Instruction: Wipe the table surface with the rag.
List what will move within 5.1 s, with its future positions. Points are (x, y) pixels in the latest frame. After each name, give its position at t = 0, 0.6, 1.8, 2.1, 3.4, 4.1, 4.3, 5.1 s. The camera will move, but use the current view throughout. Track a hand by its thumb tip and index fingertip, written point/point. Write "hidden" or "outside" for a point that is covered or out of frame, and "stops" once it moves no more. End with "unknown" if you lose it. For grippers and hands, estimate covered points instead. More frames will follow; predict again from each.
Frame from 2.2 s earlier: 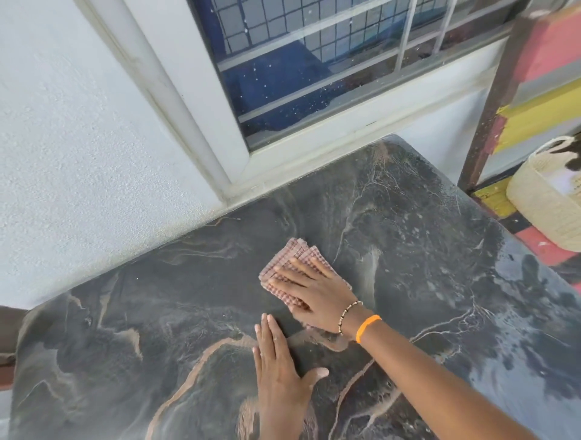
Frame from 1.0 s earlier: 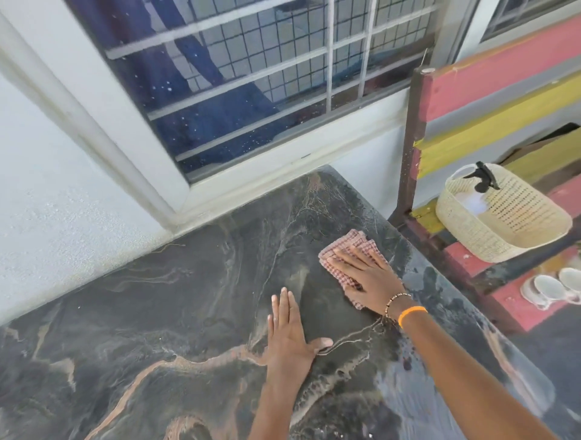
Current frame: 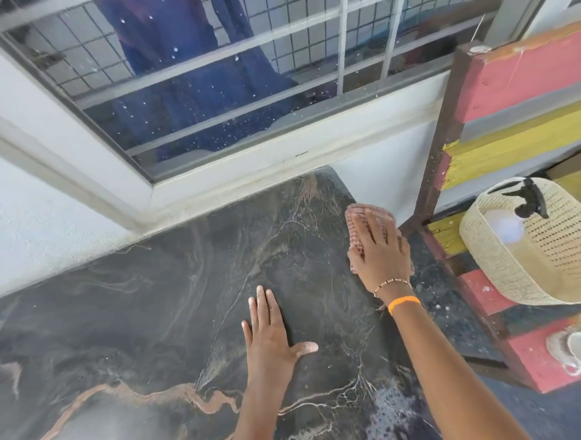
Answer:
red checkered rag: (374, 234) (271, 207) (277, 314) (306, 216) (312, 333) (303, 386) (245, 338) outside
left hand: (319, 335)/(262, 287) (321, 338)/(263, 286) (267, 376)/(222, 335) (298, 355)/(247, 304) outside/(211, 426) outside outside outside
right hand: (352, 248)/(356, 215) (259, 236)/(246, 210) (260, 356)/(249, 322) (289, 229)/(283, 206) (300, 361)/(284, 323) (270, 415)/(274, 364) (217, 367)/(214, 324) outside

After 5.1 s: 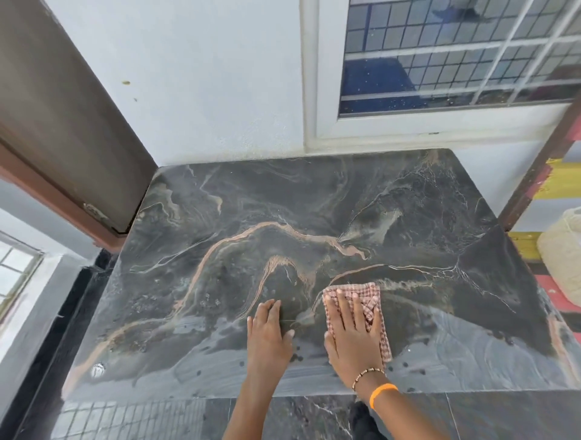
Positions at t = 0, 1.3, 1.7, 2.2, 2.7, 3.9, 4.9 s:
red checkered rag: (356, 316) (282, 260) (265, 265) (243, 200) (137, 238) (124, 291) (94, 337)
left hand: (290, 325)/(276, 294) (238, 292)/(216, 263) (198, 296)/(199, 288) (163, 290)/(160, 270) (118, 318)/(112, 290) (75, 356)/(89, 328) (33, 389)/(76, 377)
right hand: (332, 337)/(333, 309) (264, 285)/(259, 260) (241, 286)/(244, 261) (223, 207)/(228, 187) (121, 261)/(113, 240) (115, 321)/(113, 289) (73, 371)/(75, 334)

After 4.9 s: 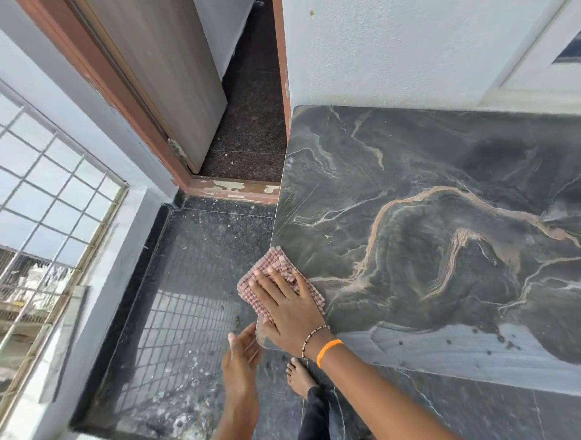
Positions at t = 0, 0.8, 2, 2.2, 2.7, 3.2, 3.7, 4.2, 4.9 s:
red checkered rag: (277, 287) (330, 329) outside (505, 353) (537, 361) outside outside outside outside
left hand: (233, 330)/(257, 323) (233, 362)/(264, 345) (398, 381)/(406, 368) (377, 382)/(394, 363) (462, 397)/(474, 375) (505, 395)/(524, 376) (550, 390)/(551, 363) outside outside
right hand: (266, 319)/(256, 281) (300, 380)/(313, 320) (559, 365)/(569, 328) (458, 355)/(488, 321) (530, 399)/(503, 356) outside (572, 344)/(566, 309) outside outside

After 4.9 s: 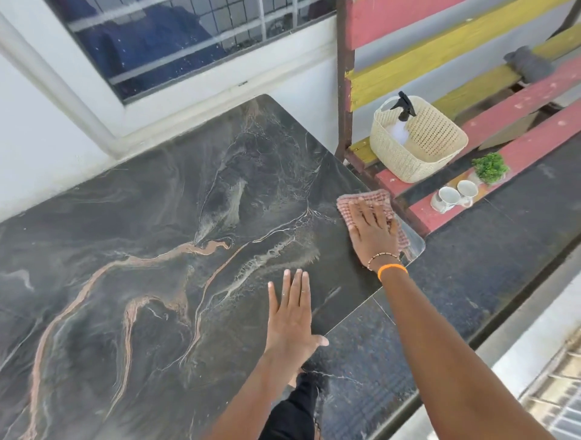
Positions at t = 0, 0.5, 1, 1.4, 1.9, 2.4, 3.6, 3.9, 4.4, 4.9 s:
red checkered rag: (370, 218) (365, 249) (326, 162) (374, 208) (338, 174) (262, 261) (292, 331) (372, 266) (459, 226) (470, 184)
left hand: (328, 331)/(301, 268) (344, 316)/(321, 252) (366, 299)/(331, 240) (378, 286)/(333, 236) (379, 301)/(340, 249) (330, 325)/(275, 316) (320, 414)/(286, 382) (377, 345)/(355, 314) (489, 253)/(461, 229) (475, 165)/(472, 166)
right hand: (354, 227)/(353, 204) (345, 260)/(342, 234) (323, 172)/(317, 154) (379, 226)/(366, 206) (333, 189)/(324, 168) (267, 291)/(241, 274) (321, 339)/(276, 358) (396, 275)/(364, 284) (477, 226)/(453, 213) (476, 167)/(459, 156)

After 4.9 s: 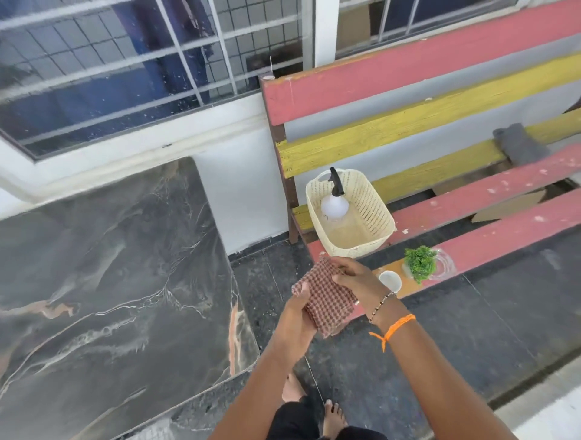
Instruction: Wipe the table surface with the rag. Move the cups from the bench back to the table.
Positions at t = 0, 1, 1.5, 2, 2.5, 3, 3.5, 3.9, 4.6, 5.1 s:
red checkered rag: (326, 296) (352, 222) (348, 231) stops
white ceramic cup: (365, 287) (365, 287) (365, 287) (365, 287) (365, 288) (331, 273) (151, 392) outside outside outside
white ceramic cup: (389, 282) (389, 282) (389, 282) (389, 282) (387, 282) (357, 263) (201, 340) outside outside outside
left hand: (309, 284)/(323, 279) (341, 213)/(344, 216) (341, 223)/(339, 226) (358, 269)/(366, 273) (362, 303)/(361, 305) (328, 288)/(339, 290) (158, 406)/(177, 411) outside outside outside
right hand: (332, 279)/(325, 261) (368, 215)/(366, 209) (366, 227)/(359, 218) (392, 256)/(389, 255) (389, 296)/(385, 302) (357, 275)/(367, 285) (209, 356)/(218, 375) outside outside outside

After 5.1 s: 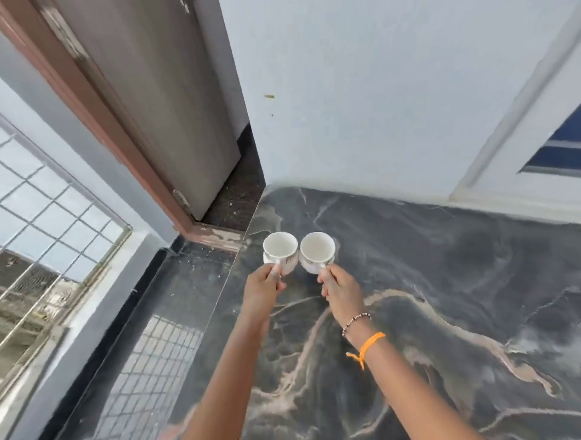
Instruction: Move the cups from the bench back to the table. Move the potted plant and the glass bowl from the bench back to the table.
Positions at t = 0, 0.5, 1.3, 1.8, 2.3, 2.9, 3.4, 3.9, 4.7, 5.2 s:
white ceramic cup: (281, 251) (266, 197) (270, 193) (270, 193) hidden hidden hidden hidden hidden hidden
white ceramic cup: (318, 251) (295, 200) (297, 196) (297, 196) hidden hidden hidden hidden hidden hidden
left hand: (277, 266)/(283, 279) (261, 209)/(264, 216) (278, 242)/(282, 244) (472, 375)/(480, 385) outside unknown
right hand: (324, 271)/(320, 285) (293, 215)/(286, 222) (306, 233)/(301, 230) (510, 402)/(507, 402) outside unknown

